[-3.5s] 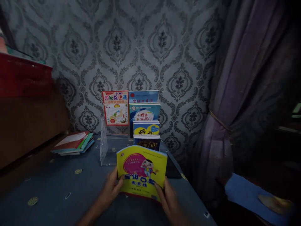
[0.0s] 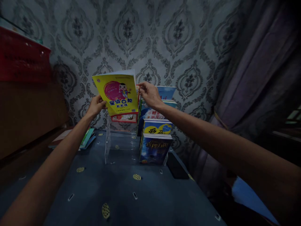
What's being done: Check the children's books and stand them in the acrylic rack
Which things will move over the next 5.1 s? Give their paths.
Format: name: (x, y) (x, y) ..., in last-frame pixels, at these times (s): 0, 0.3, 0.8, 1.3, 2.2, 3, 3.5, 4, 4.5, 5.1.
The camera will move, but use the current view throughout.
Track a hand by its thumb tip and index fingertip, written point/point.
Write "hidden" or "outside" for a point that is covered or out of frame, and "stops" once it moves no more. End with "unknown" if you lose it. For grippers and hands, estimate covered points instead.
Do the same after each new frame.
yellow math workbook: (119, 95) (119, 94) (120, 94) (121, 97) (124, 102) stops
orange hidden-picture book: (65, 136) (65, 136) (65, 136) (65, 136) (65, 136) (65, 136) (65, 136) (67, 139) (68, 142) (70, 167)
right hand: (141, 89)/(136, 87) (136, 95)/(130, 90) (133, 90)/(130, 87) unknown

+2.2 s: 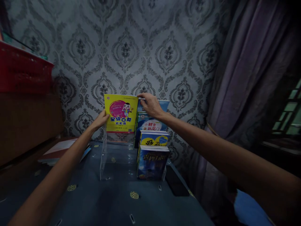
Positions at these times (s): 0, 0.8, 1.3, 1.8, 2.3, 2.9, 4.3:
orange hidden-picture book: (59, 149) (59, 149) (59, 149) (60, 153) (62, 157) (62, 186) outside
left hand: (111, 115)/(111, 112) (110, 112)/(108, 110) (83, 150)/(75, 146) unknown
right hand: (141, 101)/(136, 98) (142, 104)/(135, 100) (136, 219)/(125, 220) (136, 225)/outside outside outside outside

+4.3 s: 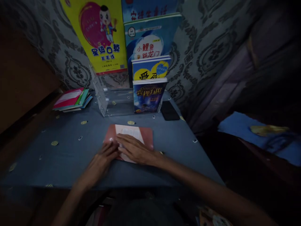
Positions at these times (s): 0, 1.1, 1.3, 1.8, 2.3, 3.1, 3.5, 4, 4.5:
orange hidden-picture book: (129, 142) (142, 151) (143, 149) (147, 149) stops
left hand: (108, 159)/(122, 153) (135, 149)/(138, 141) (137, 145)/(140, 138) (133, 145)/(136, 143) (135, 144)/(140, 138) (154, 143)/(160, 136) (164, 173)/(174, 171) (144, 139)/(151, 137) (132, 125)/(135, 123)
right hand: (120, 148)/(114, 141) (148, 149)/(144, 138) (148, 151)/(145, 141) (123, 134)/(121, 128) (140, 133)/(138, 124) (155, 126)/(148, 121) (155, 128)/(149, 121) (154, 130)/(148, 123) (131, 138)/(126, 134)

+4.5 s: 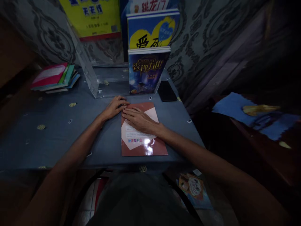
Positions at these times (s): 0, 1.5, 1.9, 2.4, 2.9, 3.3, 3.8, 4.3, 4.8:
orange hidden-picture book: (142, 128) (143, 138) (146, 144) (153, 136) (156, 101) (141, 95) (141, 95) (141, 110) (146, 120)
left hand: (127, 106)/(130, 104) (129, 115)/(135, 114) (127, 121)/(133, 118) (129, 142)/(138, 125) (135, 109)/(134, 105) (128, 101)/(126, 97) (129, 100)/(125, 92) (129, 108)/(121, 96) (131, 114)/(127, 105)
right hand: (126, 120)/(120, 115) (131, 168)/(119, 159) (159, 170)/(143, 159) (178, 151)/(165, 142) (179, 87)/(169, 75) (150, 110)/(147, 103) (155, 111)/(152, 105) (152, 119)/(151, 109) (154, 125)/(155, 111)

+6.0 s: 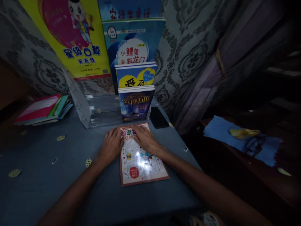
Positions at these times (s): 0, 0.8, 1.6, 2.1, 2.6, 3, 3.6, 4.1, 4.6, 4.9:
left hand: (122, 137)/(123, 131) (120, 135)/(120, 130) (140, 141)/(143, 135) (150, 176)/(163, 175) (153, 181)/(162, 178) (154, 180)/(161, 175) (122, 134)/(124, 130) stops
right hand: (132, 136)/(129, 126) (138, 133)/(134, 126) (144, 128)/(138, 122) unknown

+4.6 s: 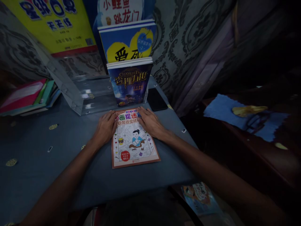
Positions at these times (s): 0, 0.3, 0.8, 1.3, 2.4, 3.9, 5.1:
orange hidden-picture book: (133, 136) (133, 136) (133, 136) (133, 136) (133, 136) (127, 123) (132, 145)
left hand: (117, 120)/(119, 116) (117, 120)/(119, 116) (122, 123)/(126, 118) (144, 150)/(153, 146) (135, 152)/(141, 150) (106, 118)/(105, 107) (113, 131)/(116, 129)
right hand: (137, 118)/(133, 110) (138, 118)/(134, 110) (141, 116)/(133, 108) (139, 118)/(134, 109) (146, 152)/(140, 138) (144, 118)/(140, 111) (129, 134)/(117, 124)

